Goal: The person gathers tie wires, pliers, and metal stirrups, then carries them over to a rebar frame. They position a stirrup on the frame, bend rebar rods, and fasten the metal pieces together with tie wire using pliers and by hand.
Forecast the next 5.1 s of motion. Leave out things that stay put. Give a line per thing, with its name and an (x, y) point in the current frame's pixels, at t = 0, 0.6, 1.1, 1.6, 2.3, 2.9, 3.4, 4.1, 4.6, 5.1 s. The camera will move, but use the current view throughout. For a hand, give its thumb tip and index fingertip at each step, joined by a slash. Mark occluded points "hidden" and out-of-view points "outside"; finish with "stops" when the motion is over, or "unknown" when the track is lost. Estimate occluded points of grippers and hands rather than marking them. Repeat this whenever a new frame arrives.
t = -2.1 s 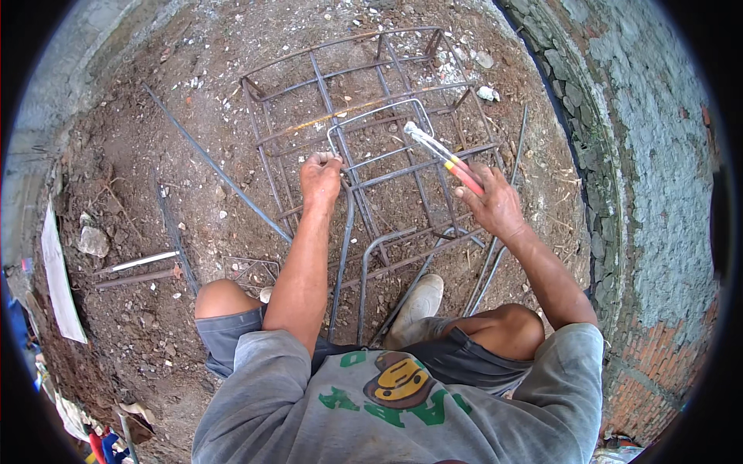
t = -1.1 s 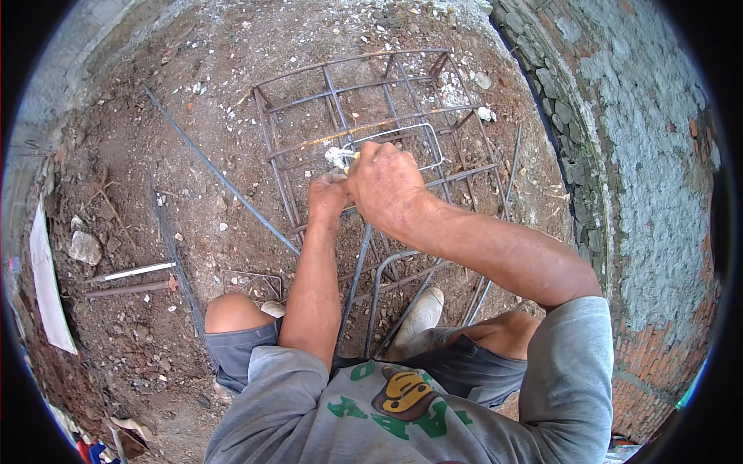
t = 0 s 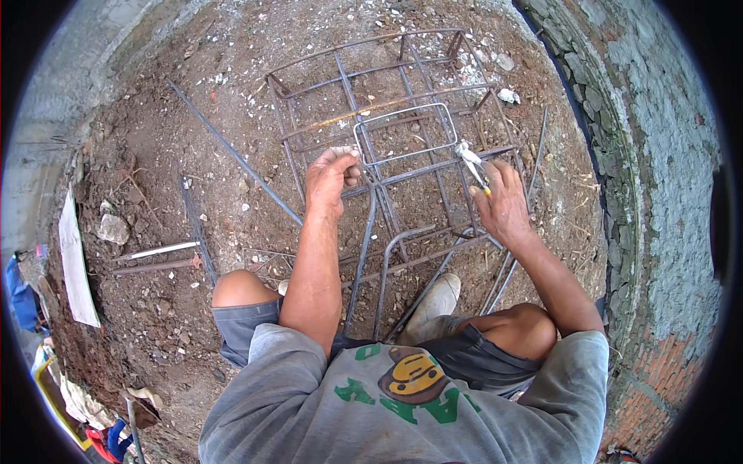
thin tie wire: hidden hidden hidden hidden hidden hidden (457, 103) (465, 99) (472, 96) hidden
left hand: (353, 155)/(352, 153) (361, 156)/(351, 153) (368, 163)/(363, 156) (364, 172)/(360, 158) (368, 161)/(367, 156) (363, 160)/(363, 155) (363, 155)/(365, 154) (361, 159)/(361, 157) (368, 159)/(366, 160) (358, 158)/(352, 159)
right hand: (476, 189)/(487, 162) (422, 161)/(416, 155) (409, 141)/(410, 137) (389, 135)/(396, 135) (401, 149)/(399, 146) (387, 146)/(389, 140) (391, 155)/(390, 156) (391, 154)/(393, 151) (395, 140)/(397, 137) (411, 134)/(414, 135)

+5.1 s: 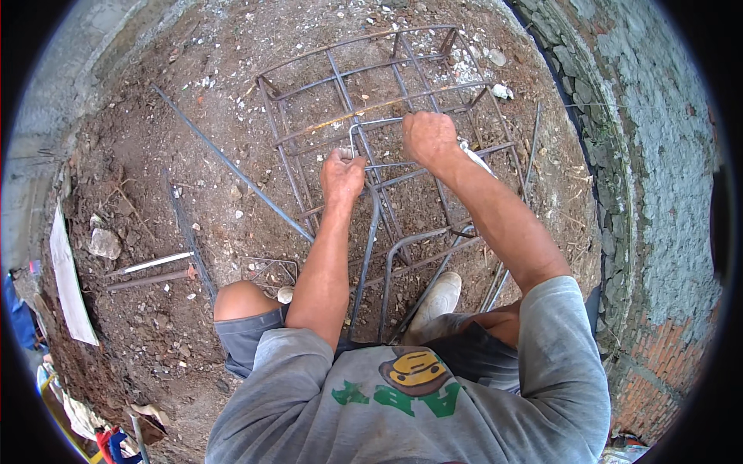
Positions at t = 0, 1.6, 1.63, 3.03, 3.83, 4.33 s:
left hand: (357, 159)/(351, 160) (359, 156)/(353, 160) (360, 155)/(354, 160) (371, 156)/(364, 169) (372, 155)/(366, 159) (372, 157)/(362, 152)
right hand: (412, 134)/(414, 134) (449, 137)/(465, 132) (449, 139)/(462, 134) (446, 128)/(462, 124) (418, 145)/(418, 144) (404, 155)/(408, 152)

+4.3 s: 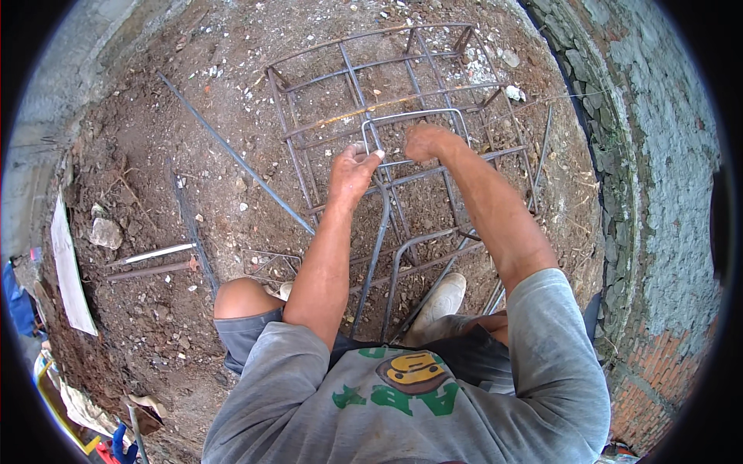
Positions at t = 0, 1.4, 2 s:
thin tie wire: (488, 111) (406, 104) (389, 146)
left hand: (382, 154)/(372, 148) (383, 159)/(376, 159) (389, 153)/(382, 158)
right hand: (414, 152)/(417, 150) (402, 160)/(395, 160) (393, 160)/(395, 152)

